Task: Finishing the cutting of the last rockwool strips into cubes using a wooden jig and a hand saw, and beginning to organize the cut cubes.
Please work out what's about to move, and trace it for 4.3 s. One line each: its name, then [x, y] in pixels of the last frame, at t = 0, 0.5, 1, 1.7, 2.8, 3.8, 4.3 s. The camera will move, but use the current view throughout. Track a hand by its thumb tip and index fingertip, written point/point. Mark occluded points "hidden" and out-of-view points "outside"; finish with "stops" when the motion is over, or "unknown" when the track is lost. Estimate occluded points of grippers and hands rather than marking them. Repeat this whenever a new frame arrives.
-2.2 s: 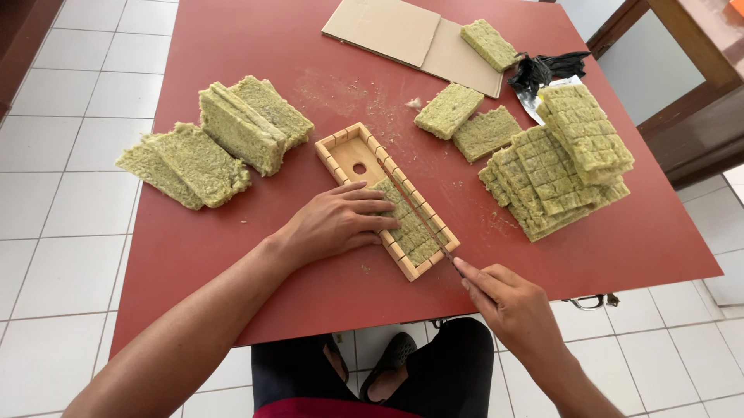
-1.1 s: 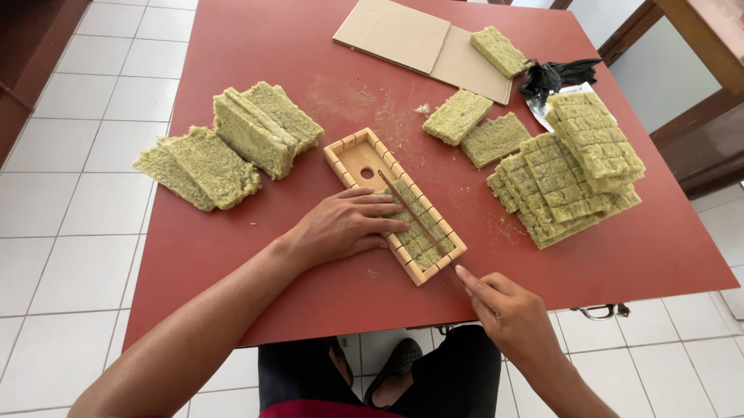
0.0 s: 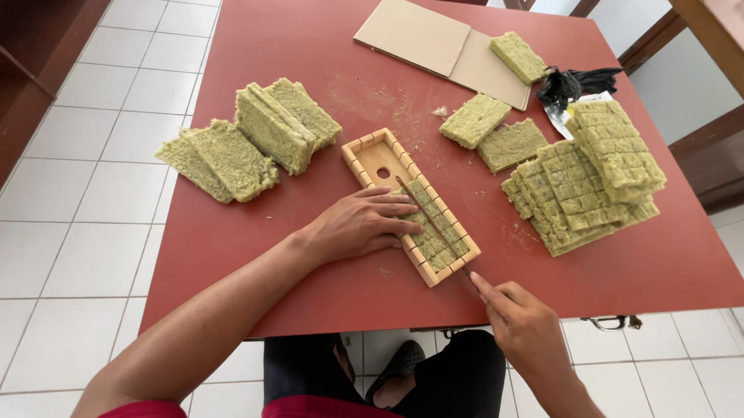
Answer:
hacksaw blade: [443, 238] [445, 241] [446, 242] [443, 243] [495, 219] [503, 230] [503, 230]
scored rockwool slab: [432, 228] [432, 228] [432, 228] [432, 228] [425, 225] [418, 224] [480, 200]
left hand: [404, 244]/[423, 231] [405, 243]/[424, 228] [406, 245]/[426, 231] [404, 240]/[423, 227] [420, 198]/[406, 177] [406, 198]/[408, 191] [495, 181]/[495, 171]
right hand: [486, 299]/[473, 273] [488, 299]/[477, 273] [487, 302]/[478, 275] [491, 295]/[480, 273] [455, 270]/[486, 226] [418, 295]/[474, 226] [454, 245]/[511, 152]

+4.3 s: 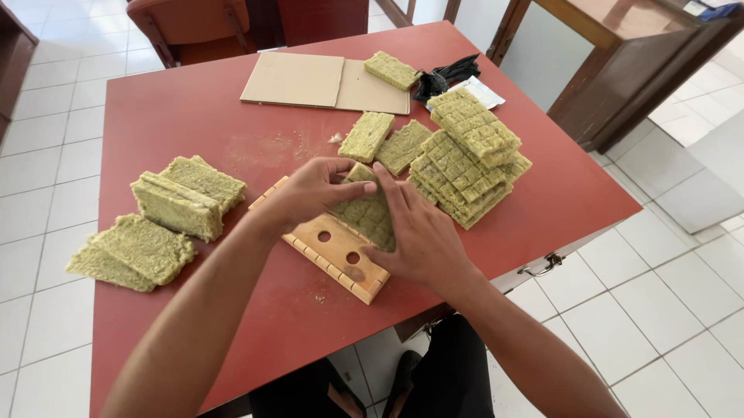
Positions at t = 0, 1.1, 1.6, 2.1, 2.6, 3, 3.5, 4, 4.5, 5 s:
scored rockwool slab: [367, 209] [477, 100] [470, 113] [486, 115] [481, 118] [402, 185] [352, 237] [351, 230] stops
stack of scored rockwool slabs: [473, 128] [473, 128] [469, 132] [480, 134] [474, 137] [385, 197] [346, 254] stops
stack of scored rockwool slabs: [458, 167] [458, 167] [458, 167] [458, 167] [458, 167] [458, 167] [458, 167] [465, 160] [486, 141] [487, 148]
left hand: [375, 189]/[377, 180] [298, 247]/[297, 221] [297, 245]/[298, 218] [296, 246]/[297, 219] [294, 243]/[293, 215] [274, 230]/[269, 205] [283, 234]/[281, 210] [284, 235]/[283, 211] [275, 233]/[274, 209] [274, 231]/[273, 208]
right hand: [363, 254]/[377, 162] [471, 141]/[491, 87] [469, 152]/[477, 105] [468, 102]/[499, 112] [465, 119]/[469, 128] [373, 187]/[380, 169] [349, 232]/[351, 212] [457, 159]/[482, 144] [489, 133]/[503, 121] [481, 164]/[489, 128]

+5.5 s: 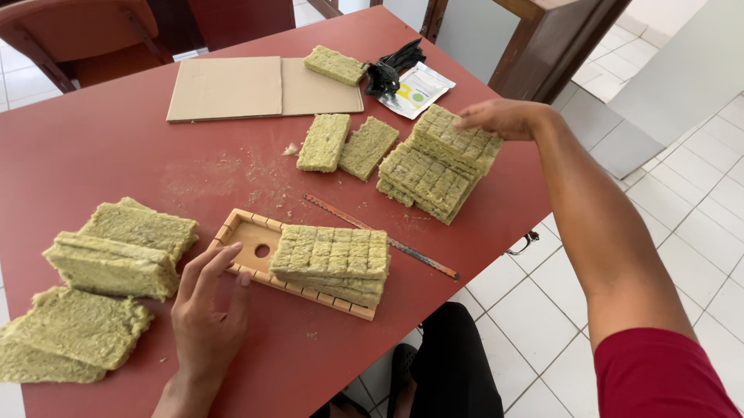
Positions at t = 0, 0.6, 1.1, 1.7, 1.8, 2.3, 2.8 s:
stack of scored rockwool slabs: [456, 139] [460, 140] [318, 146] [242, 239] stops
left hand: [242, 273]/[236, 247] [242, 270]/[235, 244] [182, 272]/[175, 242] [194, 277]/[172, 245] [202, 278]/[184, 245] [171, 294]/[161, 248] [148, 297]/[142, 249]
right hand: [452, 128]/[453, 124] [457, 138]/[452, 147] [342, 146]/[321, 140] [237, 225]/[218, 231] [247, 201]/[221, 201] [426, 162]/[432, 151] [412, 192]/[412, 161]

